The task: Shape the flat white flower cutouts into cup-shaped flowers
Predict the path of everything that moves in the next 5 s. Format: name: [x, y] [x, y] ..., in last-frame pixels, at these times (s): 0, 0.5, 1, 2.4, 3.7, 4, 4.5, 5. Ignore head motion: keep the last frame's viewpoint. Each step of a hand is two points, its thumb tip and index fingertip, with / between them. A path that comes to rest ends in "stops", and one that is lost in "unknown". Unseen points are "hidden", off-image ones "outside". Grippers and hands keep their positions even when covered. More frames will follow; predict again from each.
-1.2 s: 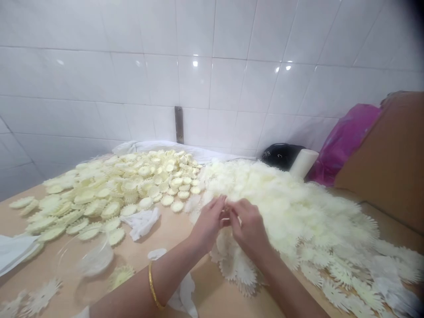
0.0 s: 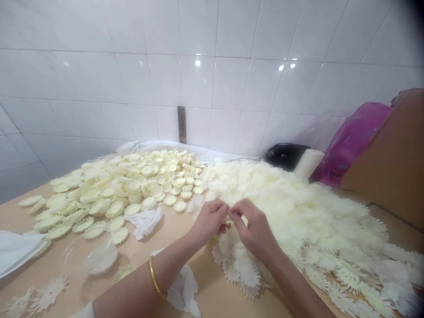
left hand: [232, 205]/[230, 216] [232, 208]/[229, 213] [231, 201]/[231, 215] [234, 211]/[227, 214] [230, 211]/[223, 214] [235, 215]/[226, 216] [230, 212]/[224, 214] [231, 212]/[224, 216]
right hand: [234, 213]/[231, 219] [231, 221]/[226, 222] [235, 217]/[230, 227] [241, 204]/[246, 215] [236, 212]/[233, 213] [242, 211]/[239, 217] [239, 208]/[241, 211] [238, 212]/[236, 213]

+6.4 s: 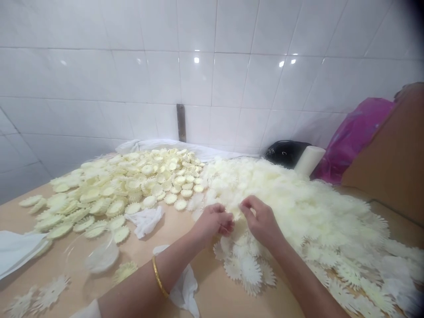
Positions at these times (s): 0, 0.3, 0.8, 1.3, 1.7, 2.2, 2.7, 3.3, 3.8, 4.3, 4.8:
left hand: [237, 213]/[229, 215] [239, 211]/[236, 213] [232, 209]/[226, 214] [233, 205]/[228, 212] [238, 217]/[233, 214] [237, 215]/[231, 219] [239, 218]/[237, 220] [237, 218]/[237, 217] [232, 222]/[234, 215] [241, 218]/[233, 213] [237, 213]/[236, 213]
right hand: [244, 205]/[244, 212] [240, 208]/[240, 216] [238, 205]/[239, 211] [234, 210]/[236, 217] [241, 208]/[242, 215] [229, 213]/[229, 206] [232, 210]/[234, 213] [234, 209]/[236, 212] [236, 215]/[232, 222] [244, 200]/[247, 212] [238, 205]/[241, 215]

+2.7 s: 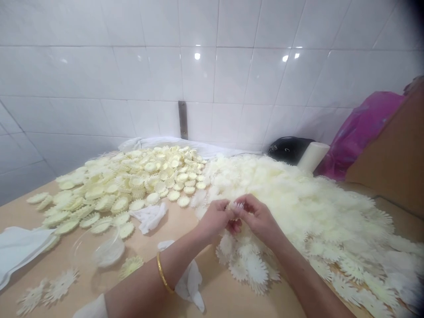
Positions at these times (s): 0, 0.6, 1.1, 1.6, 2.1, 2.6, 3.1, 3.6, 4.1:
left hand: [241, 215]/[239, 216] [239, 215]/[239, 214] [234, 218]/[236, 212] [243, 214]/[236, 210] stops
right hand: [235, 207]/[236, 209] [237, 205]/[238, 208] [238, 211]/[235, 219] [246, 197]/[250, 209] [241, 201]/[243, 211] [250, 196]/[236, 185] [258, 208]/[240, 200] [258, 197]/[249, 192] [255, 198]/[248, 195]

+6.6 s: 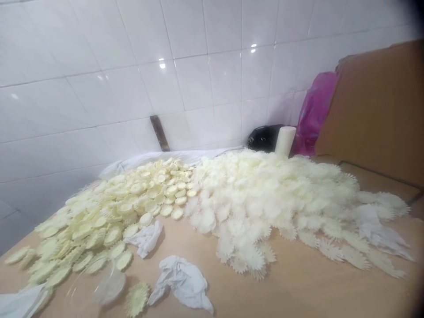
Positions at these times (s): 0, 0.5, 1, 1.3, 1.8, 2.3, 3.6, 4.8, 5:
small stack of cream flower cutouts: hidden hidden hidden [223, 205] [224, 208] [227, 210] [221, 212] [215, 227] [215, 219]
single thin white flower cutout: hidden hidden hidden hidden hidden hidden hidden [239, 191] [230, 193]

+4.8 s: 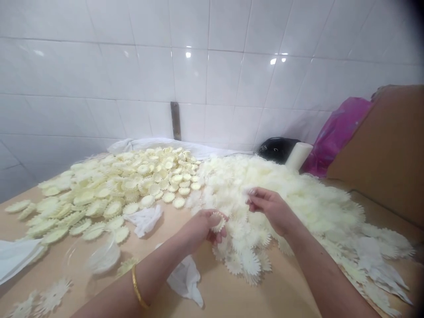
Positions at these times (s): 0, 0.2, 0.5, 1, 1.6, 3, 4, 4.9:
small stack of cream flower cutouts: [218, 222] [218, 214] [218, 215] [215, 214] [224, 211] [216, 209] [218, 208] [195, 199]
single thin white flower cutout: [249, 193] [238, 193] hidden hidden hidden hidden hidden hidden
left hand: [227, 217]/[226, 221] [225, 207]/[222, 214] [223, 205]/[221, 212] [211, 199]/[223, 208] [224, 210]/[221, 218] [219, 207]/[220, 195] [219, 205]/[215, 212] [195, 195]/[197, 194]
right hand: [246, 193]/[247, 198] [244, 198]/[239, 192] [240, 192]/[237, 195] [216, 217]/[210, 210] [224, 200]/[231, 213] [220, 208]/[219, 209] [221, 205]/[224, 213] [212, 240]/[209, 234]

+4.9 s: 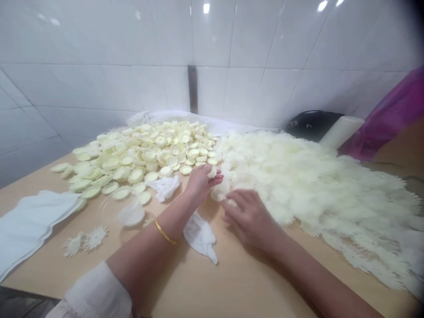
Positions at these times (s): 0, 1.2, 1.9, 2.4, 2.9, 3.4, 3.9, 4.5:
small stack of cream flower cutouts: [213, 172] [233, 183] [238, 186] [247, 188] [240, 183] [243, 188] stops
left hand: [213, 168]/[214, 167] [240, 181]/[241, 181] [231, 170]/[248, 183] [242, 178]/[248, 188] [242, 182]/[234, 184] [246, 188]/[241, 191] [251, 191]/[247, 187] [246, 188]/[244, 192]
right hand: [230, 212]/[226, 206] [256, 173]/[251, 178] [237, 189]/[242, 182] [248, 183]/[251, 188] [246, 181]/[248, 181] [252, 182]/[250, 185] [254, 179]/[258, 193] [259, 178]/[255, 187]

